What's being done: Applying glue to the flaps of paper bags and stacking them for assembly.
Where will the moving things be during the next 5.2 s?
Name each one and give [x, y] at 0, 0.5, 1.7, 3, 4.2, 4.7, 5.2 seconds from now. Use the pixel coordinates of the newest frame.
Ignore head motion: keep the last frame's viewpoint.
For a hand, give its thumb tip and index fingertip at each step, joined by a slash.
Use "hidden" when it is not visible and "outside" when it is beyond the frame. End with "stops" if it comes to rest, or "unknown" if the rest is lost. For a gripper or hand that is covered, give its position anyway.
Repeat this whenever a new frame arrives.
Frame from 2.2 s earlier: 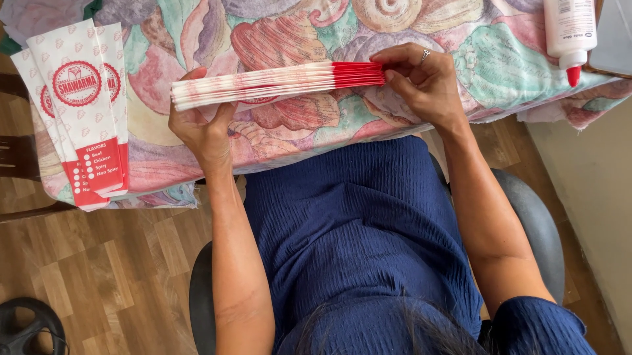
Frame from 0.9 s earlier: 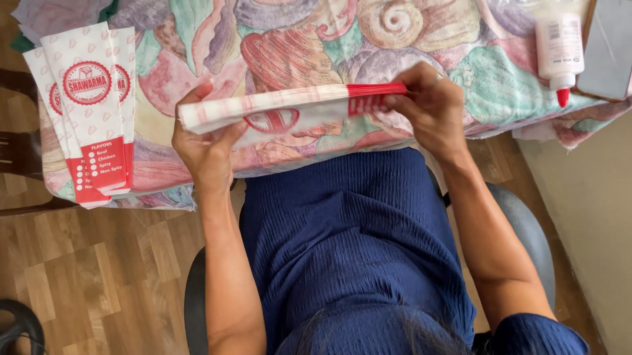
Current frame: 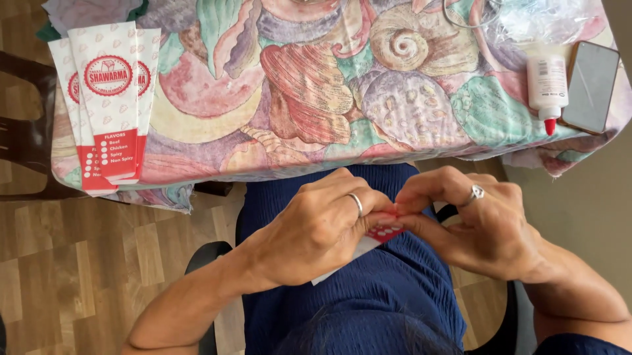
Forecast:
stack of red and white paper bags: [357, 245] [344, 206] [400, 111] outside stops
red and white shawarma paper bag: [111, 99] [111, 99] [111, 99] [111, 99] [111, 99] [103, 98] [159, 101]
left hand: [391, 213]/[383, 214] [349, 165]/[345, 164] [277, 136]/[278, 113] outside [86, 19]/[77, 20] [67, 71]/[34, 84] [171, 103]/[106, 84]
right hand: [393, 218]/[406, 198] [418, 172]/[419, 142] [468, 66]/[485, 49] outside [118, 21]/[126, 11] [154, 18]/outside [220, 82]/[211, 65]

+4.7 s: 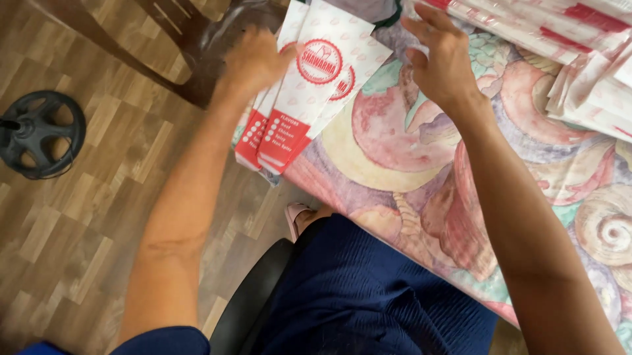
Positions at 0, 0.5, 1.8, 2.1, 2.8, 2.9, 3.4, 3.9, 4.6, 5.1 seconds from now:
red and white shawarma paper bag: [309, 84] [356, 124] [597, 239] outside outside outside outside outside [617, 274] [616, 275]
red and white shawarma paper bag: hidden hidden [485, 204] [492, 204] [504, 201] stops
red and white shawarma paper bag: hidden hidden [449, 171] [457, 174] [455, 175] [450, 174] [462, 185] [464, 182] [459, 174] [459, 174]
red and white shawarma paper bag: hidden hidden [442, 175] [458, 193] [458, 193] [458, 193] [416, 158] [399, 142] stops
left hand: [303, 48]/[268, 37] [365, 133]/[329, 85] [455, 177]/[447, 116] [484, 247]/[518, 211] [510, 233]/[522, 198] [462, 203]/[480, 191] [389, 181]/[410, 156] [445, 274]/[457, 259] [548, 345]/[559, 338] [563, 340]/[561, 336]
right hand: [410, 51]/[403, 19] [434, 163]/[438, 142] [595, 278]/[631, 281] [616, 318]/outside [525, 312]/[531, 299] [485, 296]/[493, 282] [433, 270]/[440, 251] [553, 333]/[567, 327] outside outside

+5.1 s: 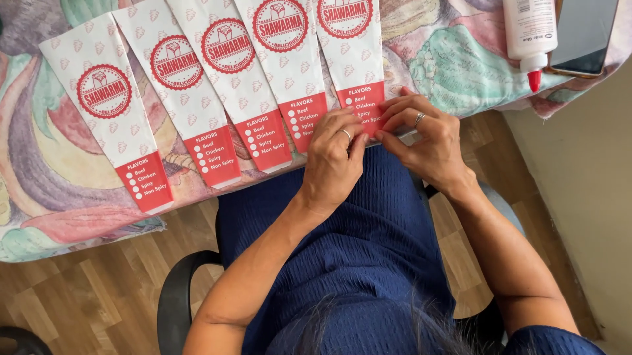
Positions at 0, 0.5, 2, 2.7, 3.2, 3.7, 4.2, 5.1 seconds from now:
left hand: [367, 132]/[362, 130] [361, 135]/[366, 127] [309, 151]/[308, 139] [268, 176]/[259, 169] [264, 165]/[258, 166] [254, 171]/[254, 164] [214, 196]/[204, 190] [193, 196]/[198, 190]
right hand: [372, 130]/[384, 130] [386, 130]/[376, 124] [323, 146]/[324, 141] [273, 168]/[273, 164] [272, 161]/[279, 161] [275, 163]/[268, 162] [221, 191]/[218, 183] [224, 185]/[215, 185]

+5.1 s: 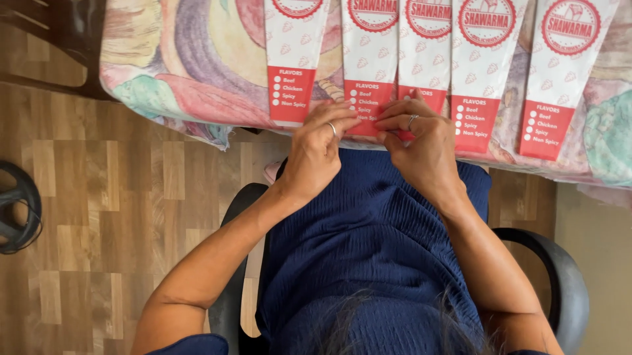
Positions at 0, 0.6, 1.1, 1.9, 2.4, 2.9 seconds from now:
red and white shawarma paper bag: [295, 26] [295, 26] [297, 27] [306, 19] [320, 22] [320, 22]
left hand: [347, 129]/[359, 125] [283, 125]/[282, 115] [283, 115]/[280, 113] [285, 113]/[297, 99] [401, 108]/[417, 100] [537, 147]/[543, 131]
right hand: [378, 133]/[376, 129] [291, 127]/[298, 117] [295, 118]/[300, 118] [360, 114]/[358, 103] [550, 133]/[572, 119] [552, 140]/[560, 135]

